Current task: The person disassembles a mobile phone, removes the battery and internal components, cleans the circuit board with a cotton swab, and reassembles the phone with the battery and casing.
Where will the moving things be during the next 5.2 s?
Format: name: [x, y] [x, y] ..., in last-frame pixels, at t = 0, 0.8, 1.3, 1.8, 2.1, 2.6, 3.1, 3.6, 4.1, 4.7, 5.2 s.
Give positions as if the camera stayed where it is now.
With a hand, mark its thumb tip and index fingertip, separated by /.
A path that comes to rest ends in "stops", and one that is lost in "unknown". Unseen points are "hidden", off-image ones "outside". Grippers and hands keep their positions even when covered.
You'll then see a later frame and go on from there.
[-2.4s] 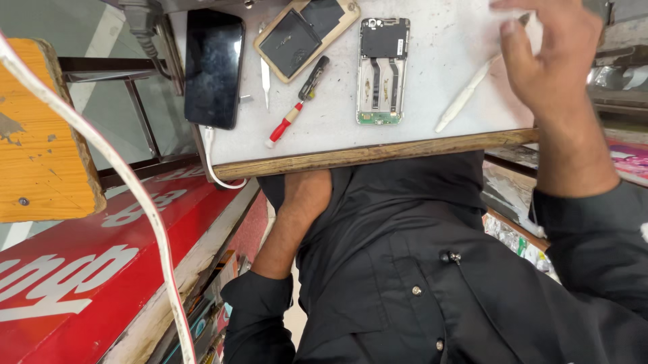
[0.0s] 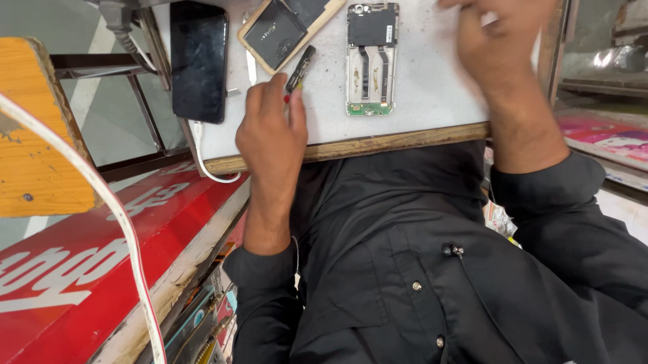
narrow black speaker module: [301, 68] [337, 81] [372, 83] [320, 63] [322, 63] [313, 83] [299, 108] [331, 80] [334, 70] stops
left hand: [294, 90]/[281, 76] [317, 95]/[315, 84] [347, 94]/[346, 82] [303, 74]/[297, 54] [314, 83]/[301, 59] [302, 101]/[294, 89] [281, 113]/[279, 109] [316, 93]/[316, 75] [318, 84]/[313, 76] stops
right hand: [486, 1]/[448, 10] [408, 51]/[395, 41] [383, 96]/[376, 67] [390, 52]/[387, 35] [396, 47]/[390, 37] [396, 44]/[390, 37] [396, 49]/[387, 41] [397, 46]/[390, 41] [344, 75]/[341, 57] [336, 74]/[338, 69] [335, 73]/[338, 67]

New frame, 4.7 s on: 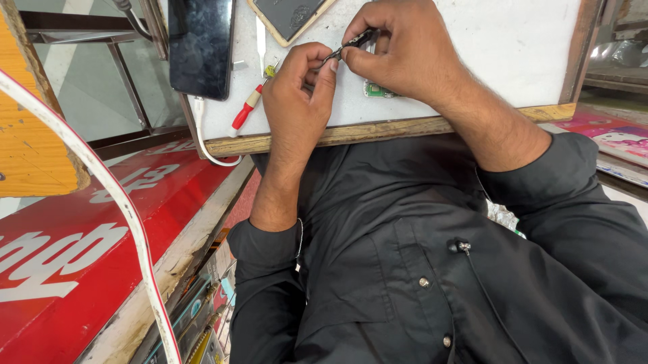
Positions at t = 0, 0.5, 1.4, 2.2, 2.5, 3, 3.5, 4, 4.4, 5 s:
narrow black speaker module: [349, 45] [351, 44] [350, 32] [349, 34] [348, 37] [348, 37] [353, 36] [348, 38] [351, 34] [345, 57]
metal tweezers: [260, 40] [260, 40] [260, 40] [255, 26] [252, 44] [284, 56] [309, 48] [292, 53] [241, 63] [252, 45]
red-handled screwdriver: [251, 101] [251, 101] [252, 98] [244, 110] stops
left hand: [335, 63]/[329, 54] [335, 62]/[327, 52] [256, 112]/[235, 96] [259, 42]/[240, 43] [248, 77]/[234, 68] [309, 48]/[301, 41] [333, 42]/[328, 30] [317, 47]/[311, 35] [241, 71]/[231, 61] [323, 71]/[310, 49]
right hand: [352, 50]/[354, 44] [351, 49]/[355, 42] [358, 36]/[348, 20] [357, 33]/[343, 13] [355, 33]/[339, 17] [356, 34]/[342, 19] [354, 34]/[337, 17] [357, 33]/[338, 7] [360, 29]/[360, 27] [362, 49]/[369, 61]

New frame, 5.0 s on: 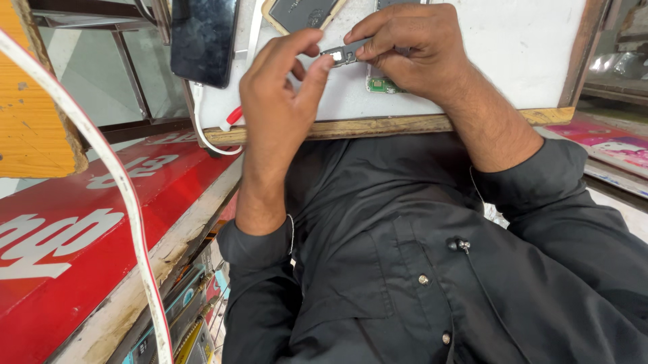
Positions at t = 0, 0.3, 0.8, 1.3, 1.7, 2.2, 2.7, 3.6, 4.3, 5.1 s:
opened phone chassis: [381, 79] [381, 79] [381, 79] [381, 79] [381, 79] [381, 79] [418, 24] [412, 28] stops
narrow black speaker module: [348, 52] [360, 42] [390, 12] [403, 61] [377, 64] [389, 77] [391, 88] [397, 87] [389, 88] [386, 81]
black motherboard cover: [397, 3] [397, 3] [397, 3] [397, 3] [397, 3] [397, 3] [397, 3] [397, 3] [397, 3] [411, 10]
left hand: [326, 64]/[313, 41] [342, 48]/[333, 39] [330, 40]/[323, 40] [381, 77]/[375, 48] [356, 73]/[352, 63] [365, 84]/[373, 69] [366, 102]/[379, 87] [375, 102]/[390, 86] [372, 96]/[371, 72] [371, 81]/[367, 58]
right hand: [365, 45]/[372, 56] [366, 43]/[370, 48] [394, 19]/[398, 13] [403, 59]/[409, 46] [425, 55]/[427, 48] [421, 81]/[421, 69] [411, 98]/[411, 77] [403, 103]/[409, 81] [400, 106]/[412, 88] [410, 96]/[422, 52]

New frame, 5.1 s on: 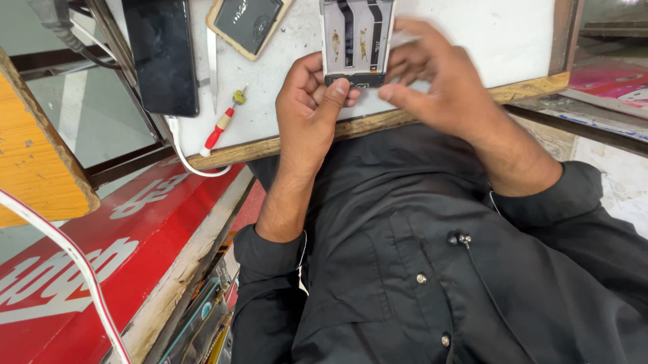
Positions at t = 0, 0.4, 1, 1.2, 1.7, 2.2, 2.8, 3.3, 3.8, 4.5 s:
opened phone chassis: [357, 30] [370, 34] [377, 34] [373, 28] [371, 32] [380, 39] [376, 37] [376, 37] [375, 37] [375, 52]
narrow black speaker module: [356, 80] [364, 80] [369, 82] [367, 78] [369, 85] [355, 92] [343, 80] [343, 80] [343, 80] [344, 101]
black phone battery: [247, 20] [247, 20] [247, 20] [247, 20] [247, 20] [247, 20] [254, 11] [256, 10] [254, 12] hidden
gold phone back cover: [257, 9] [257, 9] [257, 9] [257, 9] [257, 9] [257, 9] outside outside [243, 26] [243, 26]
black motherboard cover: [366, 5] [372, 6] hidden hidden hidden [401, 4] [398, 4] [398, 4] [397, 4] [389, 18]
left hand: [343, 82]/[336, 58] [354, 86]/[347, 66] [351, 85]/[353, 96] [351, 79]/[356, 85] [353, 80]/[357, 92] [344, 70]/[328, 74] [262, 47]/[227, 11] [266, 50]/[231, 14] [265, 42]/outside outside
right hand: [381, 92]/[387, 44] [377, 87]/[374, 69] [385, 86]/[377, 64] [385, 75]/[378, 51] [388, 78]/[386, 39] [440, 9]/outside [439, 16]/outside [429, 21]/outside [405, 36]/[417, 1] [400, 52]/[416, 6]

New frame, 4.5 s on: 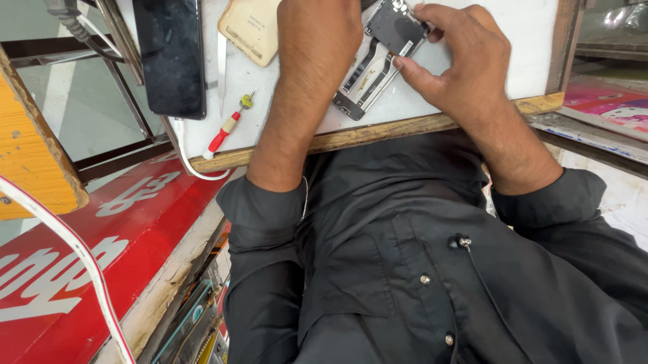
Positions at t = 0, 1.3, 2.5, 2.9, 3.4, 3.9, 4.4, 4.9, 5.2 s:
opened phone chassis: [381, 60] [399, 59] [385, 48] [395, 46] [414, 42] [401, 52] [413, 45] [427, 43] [424, 49]
narrow black speaker module: [348, 106] [365, 98] hidden hidden hidden [370, 106] [379, 92] [388, 91] [388, 91]
black motherboard cover: [396, 28] [408, 40] [377, 50] [385, 41] [400, 23] [371, 19] [346, 15] [275, 29] [274, 32]
left hand: outside [384, 109]/[376, 70] [378, 89]/[377, 62] [380, 76]/[384, 56] [401, 63]/[407, 34] [375, 33]/[387, 3] [330, 7]/outside [258, 30]/[231, 2] [357, 52]/[371, 20]
right hand: [405, 61]/[423, 18] [390, 105]/[412, 9] [344, 86]/[365, 32] [351, 73]/[377, 26] [380, 80]/[416, 11] [395, 63]/outside [435, 16]/outside outside [487, 16]/[478, 5]

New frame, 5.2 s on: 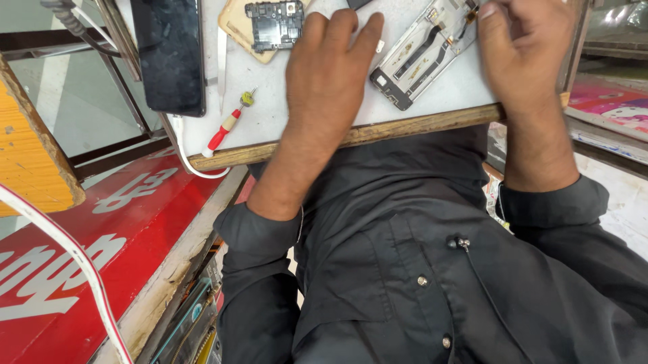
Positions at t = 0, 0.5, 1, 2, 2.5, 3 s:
small silver metal plate: [380, 47] [302, 9] [293, 14] stops
left hand: [360, 49]/[374, 15] [300, 25]/outside [327, 108]/[330, 101] [318, 61]/[313, 45] [397, 114]/[392, 66] [441, 127]/[443, 104]
right hand: [493, 13]/[484, 2] [451, 36]/[450, 15] [458, 28]/[461, 19] [358, 47]/[355, 42] [503, 54]/[500, 30] [455, 39]/[445, 8]

